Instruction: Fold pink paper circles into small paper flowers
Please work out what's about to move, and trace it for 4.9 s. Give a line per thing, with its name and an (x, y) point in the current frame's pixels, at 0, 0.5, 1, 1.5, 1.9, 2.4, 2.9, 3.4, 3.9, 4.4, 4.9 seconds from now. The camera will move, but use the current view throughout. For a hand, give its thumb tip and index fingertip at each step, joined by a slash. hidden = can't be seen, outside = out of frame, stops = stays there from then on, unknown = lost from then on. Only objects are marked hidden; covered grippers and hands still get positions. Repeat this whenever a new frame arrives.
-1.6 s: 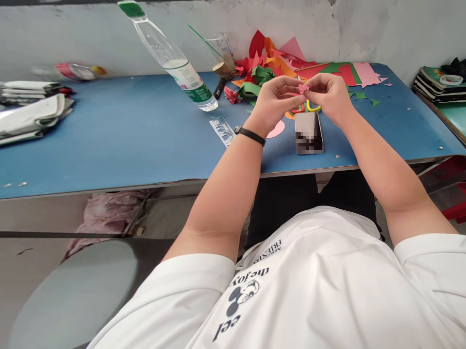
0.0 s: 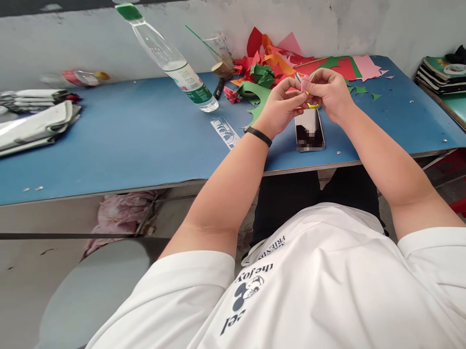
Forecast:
left hand: (310, 95)/(299, 94) (310, 93)/(295, 92) (304, 92)/(290, 93) (310, 95)/(294, 97) (309, 92)/(293, 97) (311, 94)/(296, 97) (311, 89)/(300, 91) (312, 86)/(300, 92) (312, 89)/(300, 95) (308, 85)/(299, 96) (309, 93)/(300, 105)
right hand: (291, 80)/(312, 85) (287, 79)/(313, 88) (287, 85)/(305, 86) (298, 90)/(304, 88) (296, 91)/(305, 90) (300, 92)/(305, 91) (303, 88)/(305, 87) (294, 87)/(300, 88) (299, 90)/(305, 82) (301, 91)/(304, 89) (302, 96)/(307, 90)

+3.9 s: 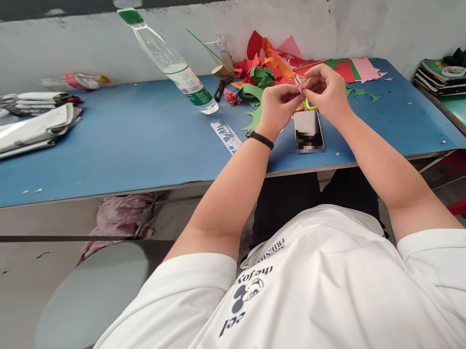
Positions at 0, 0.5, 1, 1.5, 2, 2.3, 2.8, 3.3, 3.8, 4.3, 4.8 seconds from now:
folded pink paper flower: (301, 88) (302, 89) (304, 89) (304, 93) (298, 94) (294, 98) (297, 97) (300, 96) (299, 94) (296, 95) (301, 96)
left hand: (311, 91)/(299, 97) (307, 87)/(299, 98) (308, 95)/(300, 107) (312, 92)/(304, 102) (309, 93)/(298, 101) (305, 97)/(294, 107) (304, 99)/(303, 98) (308, 95)/(303, 99) (311, 94)/(298, 103) (307, 98)/(287, 103) (305, 102)/(299, 97)
right hand: (299, 93)/(304, 85) (300, 93)/(304, 92) (302, 98)/(306, 93) (305, 100)/(310, 97) (285, 94)/(296, 92) (282, 91)/(296, 96) (311, 73)/(316, 84) (290, 97)/(303, 97) (281, 98)/(294, 96) (279, 102)/(295, 100) (287, 100)/(301, 98)

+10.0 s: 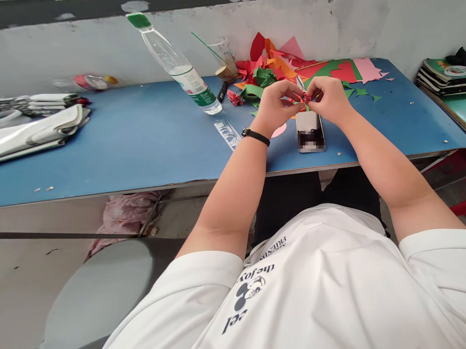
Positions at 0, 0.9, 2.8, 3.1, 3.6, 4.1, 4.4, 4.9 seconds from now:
folded pink paper flower: (306, 99) (269, 123) stops
left hand: (307, 106)/(300, 97) (300, 85)/(287, 85) (291, 134)/(283, 123) (296, 133)/(287, 121) (295, 138)/(291, 123) (292, 138)/(294, 123) (290, 136)/(294, 127) (291, 136)/(291, 129)
right hand: (295, 105)/(302, 99) (296, 107)/(308, 96) (292, 109)/(307, 104) (294, 108)/(310, 105) (309, 107)/(313, 107) (306, 109)/(313, 107) (297, 110)/(310, 107) (300, 112)/(310, 108)

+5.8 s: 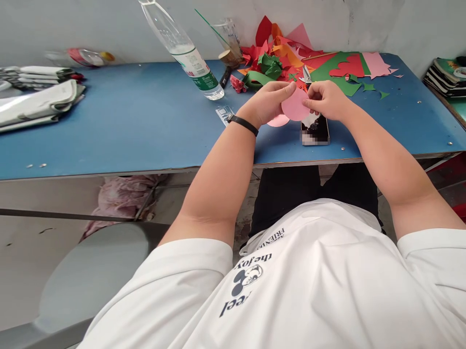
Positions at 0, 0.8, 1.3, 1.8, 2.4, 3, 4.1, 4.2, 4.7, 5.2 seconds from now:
pink paper circle: (296, 105) (293, 98) (301, 99) (315, 116) (327, 134) (324, 133) stops
smartphone: (315, 127) (312, 126) (298, 116) stops
left hand: (306, 76)/(306, 101) (307, 95)/(289, 96) (308, 86)/(304, 92) (325, 99)/(313, 100) (321, 138)/(317, 133) (314, 139)/(307, 132) (310, 132)/(312, 139) (322, 134)/(311, 136) (317, 143)/(313, 133) (326, 138)/(311, 124)
right hand: (291, 107)/(310, 102) (300, 111)/(317, 111) (307, 102)/(319, 88) (313, 120)/(332, 109) (332, 140)/(341, 136) (322, 133)/(335, 121) (332, 137)/(330, 143) (327, 133)/(329, 140) (317, 140)/(331, 135) (317, 141)/(333, 124)

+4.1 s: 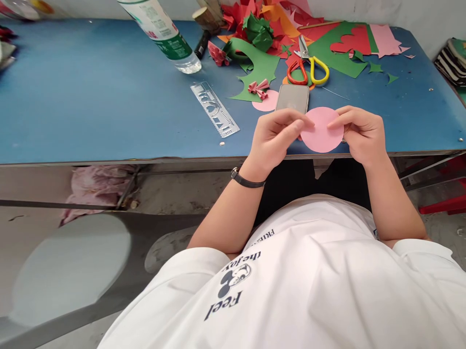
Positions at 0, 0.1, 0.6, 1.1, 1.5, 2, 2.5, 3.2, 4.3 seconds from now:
pink paper circle: (322, 129) (320, 126) (321, 126) (321, 126) (322, 126) (318, 117) (317, 112) (320, 114) (320, 119)
left hand: (308, 122)/(309, 129) (322, 125)/(309, 126) (315, 136)/(311, 122) (326, 128)/(309, 111) (315, 125)/(318, 128) (318, 140)/(312, 129) (320, 130)/(306, 132) (320, 118)/(302, 119) (316, 124)/(306, 111)
right hand: (333, 128)/(331, 135) (327, 123)/(329, 131) (315, 131)/(332, 126) (316, 134)/(335, 113) (332, 131)/(327, 137) (323, 139)/(322, 136) (322, 137)/(324, 135) (310, 123)/(338, 114) (312, 128)/(336, 118)

